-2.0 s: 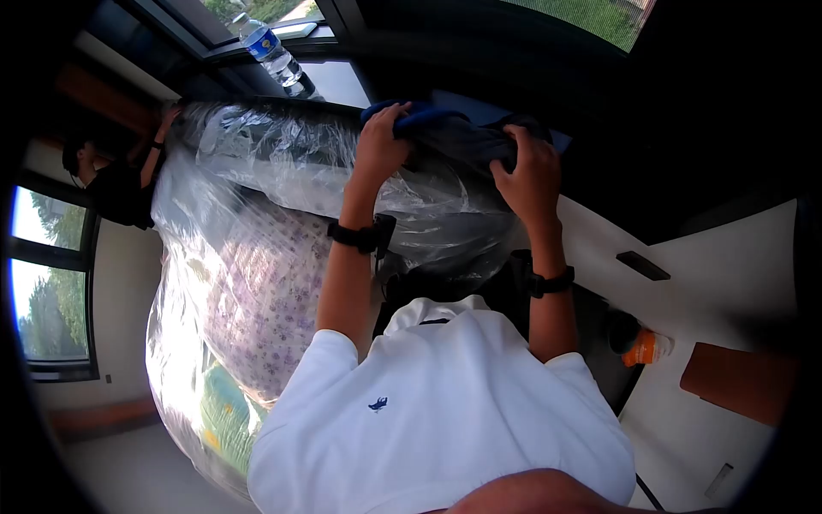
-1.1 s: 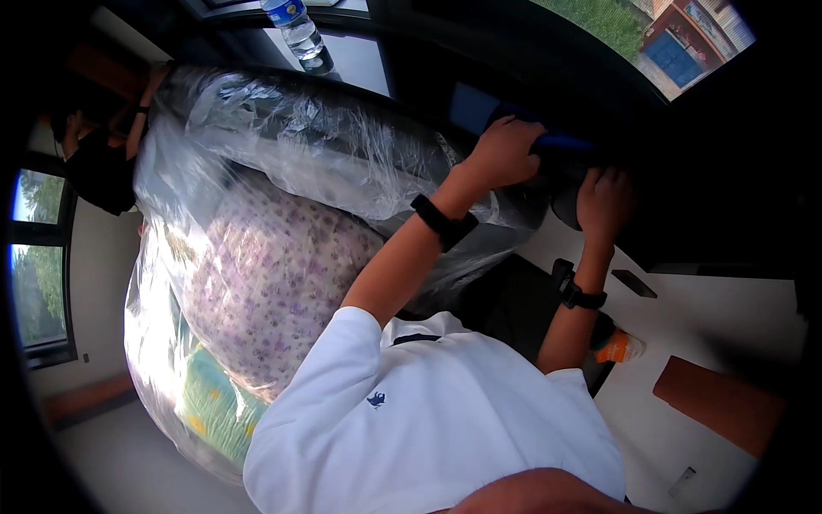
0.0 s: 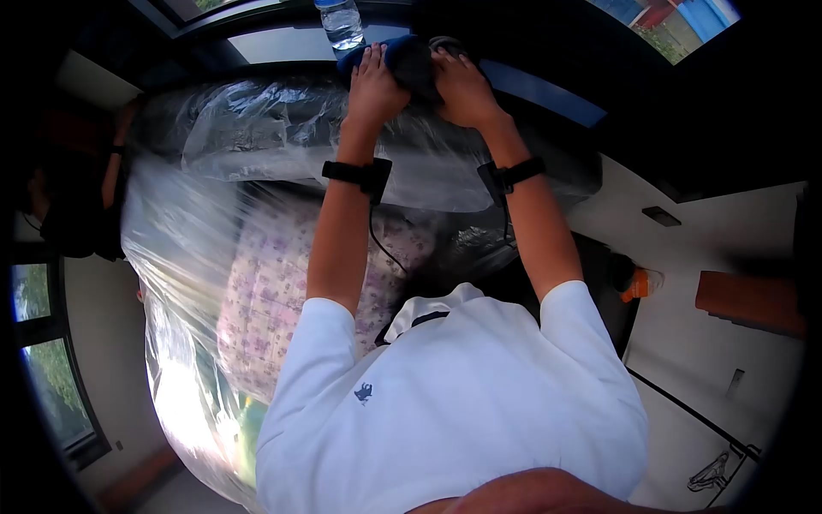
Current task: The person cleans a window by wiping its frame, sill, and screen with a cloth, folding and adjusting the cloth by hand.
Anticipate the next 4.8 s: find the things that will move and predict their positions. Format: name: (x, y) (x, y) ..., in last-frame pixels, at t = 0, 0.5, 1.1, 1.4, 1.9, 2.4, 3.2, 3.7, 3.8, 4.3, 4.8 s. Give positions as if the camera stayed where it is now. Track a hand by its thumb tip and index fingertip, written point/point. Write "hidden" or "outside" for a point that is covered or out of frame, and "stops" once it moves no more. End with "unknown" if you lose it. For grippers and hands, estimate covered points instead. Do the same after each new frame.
blue and gray cleaning cloth: (411, 64) (589, 125) (537, 115) (518, 143) (549, 180) (411, 353) (374, 441) (368, 440) (367, 451) (339, 501) (329, 488)
left hand: (408, 79)/(383, 42) (569, 139)/(569, 92) (496, 113)/(472, 81) (516, 154)/(502, 122) (540, 227)/(538, 210) (398, 371)/(397, 367) (383, 452)/(376, 453) (380, 455)/(391, 452) (376, 464)/(389, 465) (344, 511)/(342, 510) (346, 503)/(330, 504)
right hand: (442, 101)/(430, 55) (605, 148)/(624, 116) (567, 141)/(568, 121) (552, 166)/(557, 147) (557, 173)/(572, 153) (416, 346)/(412, 343) (366, 439)/(360, 438) (352, 434)/(347, 429) (350, 447)/(344, 440) (350, 500)/(334, 496) (346, 493)/(322, 484)

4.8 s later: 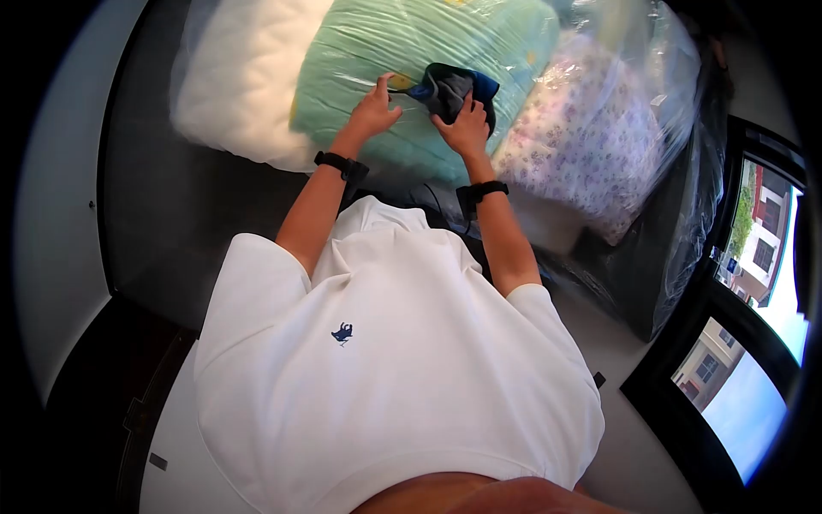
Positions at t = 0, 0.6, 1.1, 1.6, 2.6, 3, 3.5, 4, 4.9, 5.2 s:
blue and gray cleaning cloth: (456, 93) (434, 84) (435, 59) (337, 79) (358, 7) (362, 38) (322, 48) (386, 60) (429, 32) (514, 51)
left hand: (400, 105)/(390, 70) (383, 118)/(371, 81) (356, 111)/(352, 80) (320, 83)/(325, 61) (349, 12)/(336, 16) (341, 53)/(329, 38) (305, 68)/(302, 54) (348, 75)/(357, 28) (384, 34)/(391, 11) (389, 38)/(399, 15)
right hand: (433, 116)/(470, 86) (431, 109)/(424, 89) (432, 77)/(434, 52) (352, 72)/(359, 69) (377, 102)/(394, 102) (380, 105)/(396, 103) (381, 101)/(395, 102) (374, 79)/(376, 42) (427, 44)/(416, 13) (515, 68)/(530, 48)

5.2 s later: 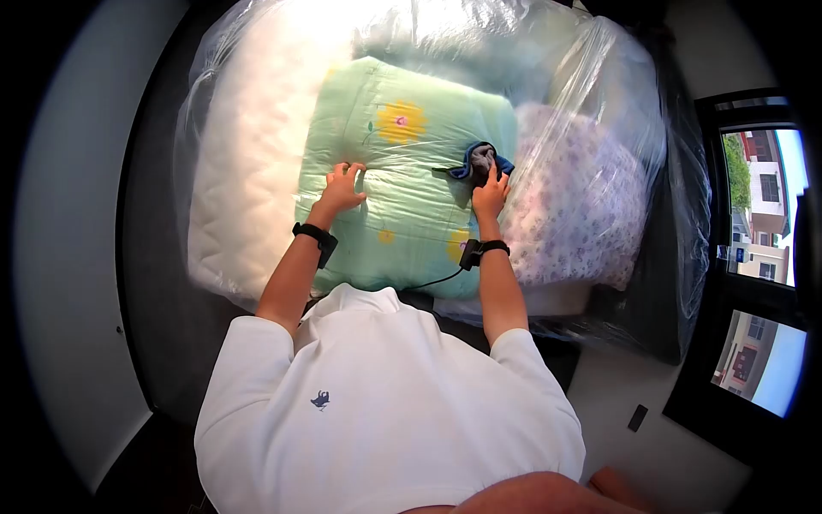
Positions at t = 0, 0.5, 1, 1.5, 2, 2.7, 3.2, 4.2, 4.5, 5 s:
blue and gray cleaning cloth: (479, 164) (388, 202) (458, 251) (377, 225) (440, 247) (468, 237) (366, 202) (396, 234) (456, 230) (415, 222)
left hand: (362, 193)/(364, 165) (352, 204)/(364, 167) (356, 209)/(371, 191) (341, 254)/(347, 219) (330, 253)/(340, 218) (338, 248)/(343, 213) (372, 226)/(386, 191) (395, 247)/(412, 220) (355, 234)/(364, 187) (350, 236)/(358, 184)
right hand: (484, 182)/(493, 157) (378, 221)/(367, 193) (479, 240)/(472, 218) (378, 245)/(354, 224) (420, 248)/(434, 224) (470, 247)/(489, 237) (378, 239)/(371, 213) (394, 241)/(396, 222) (457, 245)/(465, 220) (436, 244)/(433, 220)

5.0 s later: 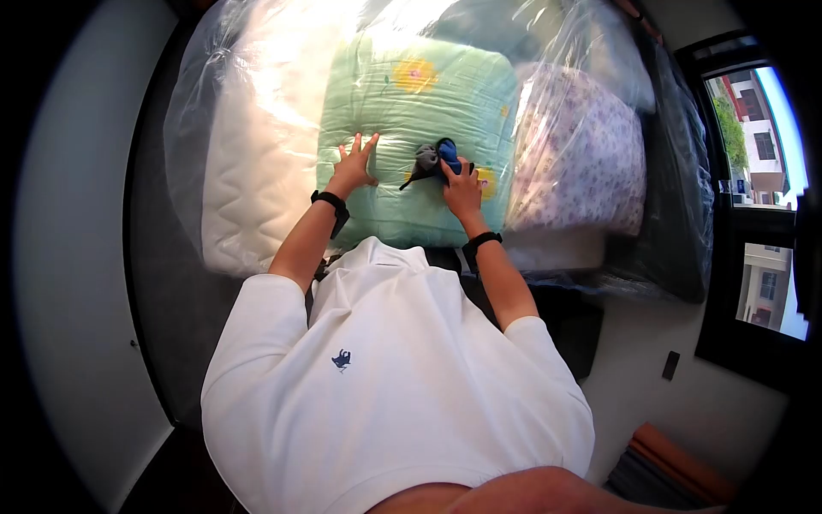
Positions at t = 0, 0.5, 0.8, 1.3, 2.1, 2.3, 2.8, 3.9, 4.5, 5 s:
blue and gray cleaning cloth: (435, 161) (474, 173) (359, 196) (486, 206) (463, 185) (500, 181) (499, 187) (476, 148) (434, 170) (447, 170)
left hand: (373, 182)/(378, 131) (372, 177)/(371, 137) (361, 209)/(374, 177) (358, 218)/(365, 182) (399, 212)/(417, 185) (413, 215)/(422, 185) (503, 201)/(505, 171) (485, 154)/(485, 129) (431, 179)/(403, 152) (454, 203)/(443, 164)
right hand: (458, 180)/(452, 156) (453, 175)/(470, 157) (369, 222)/(362, 197) (474, 216)/(484, 207) (476, 205)/(480, 187) (506, 200)/(512, 187) (506, 184)/(494, 186) (500, 146)/(491, 151) (447, 184)/(439, 163) (446, 192)/(444, 163)

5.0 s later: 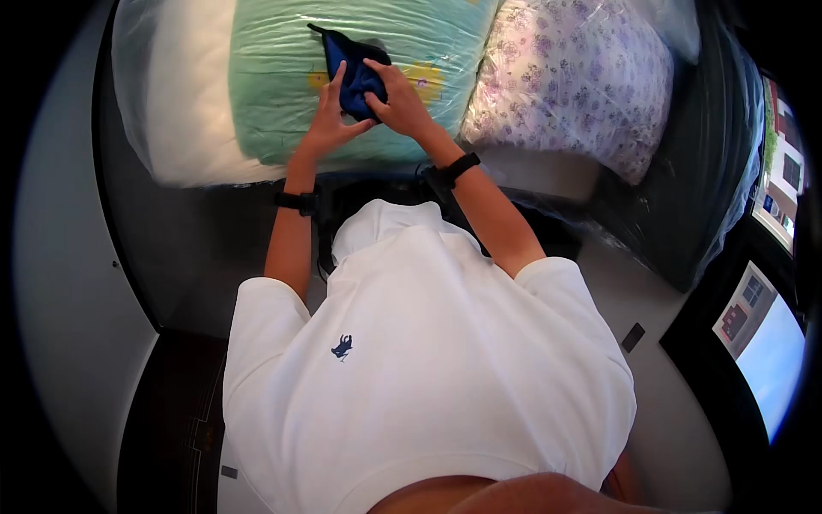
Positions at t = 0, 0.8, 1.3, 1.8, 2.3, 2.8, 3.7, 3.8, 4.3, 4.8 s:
blue and gray cleaning cloth: (357, 75) (384, 36) (374, 28) (334, 72) (421, 102) (358, 61) (278, 77) (270, 128) (264, 84) (238, 73)
folded green quilt with yellow flowers: (360, 64) (360, 64) (360, 64) (360, 64) (360, 64) (360, 64) (360, 64) (360, 64) (360, 64) (341, 23)
left hand: (369, 115)/(353, 67) (378, 55)/(364, 21) (382, 36)/(368, 19) (342, 81)/(335, 66) (434, 113)/(435, 100) (263, 106)/(270, 100) (255, 125)/(235, 72) (267, 132)/(261, 81) (250, 77)/(242, 57) (240, 84)/(243, 65)
right hand: (353, 103)/(354, 66) outside outside (385, 73)/(376, 30) (436, 114)/(441, 92) (345, 74)/(360, 42) (266, 100)/(268, 73) (265, 126)/(258, 102) (302, 82)/(313, 76) (294, 30)/(311, 35)

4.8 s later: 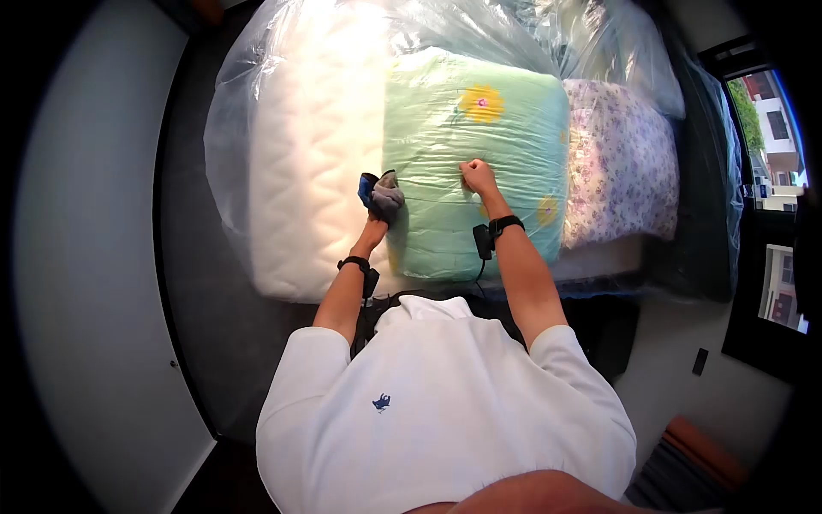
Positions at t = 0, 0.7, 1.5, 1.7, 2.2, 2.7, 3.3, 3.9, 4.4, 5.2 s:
blue and gray cleaning cloth: (381, 195) (412, 79) (376, 207) (372, 188) (391, 231) (410, 228) (430, 243) (485, 240) (478, 238) (525, 240)
left hand: (386, 205)/(383, 188) (410, 86)/(389, 75) (377, 211)/(382, 220) (369, 187)/(381, 191) (393, 235)/(393, 223) (398, 243)/(395, 217) (437, 249)/(425, 223) (471, 253)/(469, 230) (469, 255)/(465, 242) (523, 254)/(519, 224)
right hand: (457, 166)/(466, 171) (451, 162)/(468, 166) (450, 162)/(472, 164) (451, 160)/(472, 162) (451, 166)/(471, 165) (451, 166)/(468, 162) (439, 247)/(419, 230) (504, 246)/(496, 230) (478, 249)/(487, 224) (538, 260)/(542, 233)

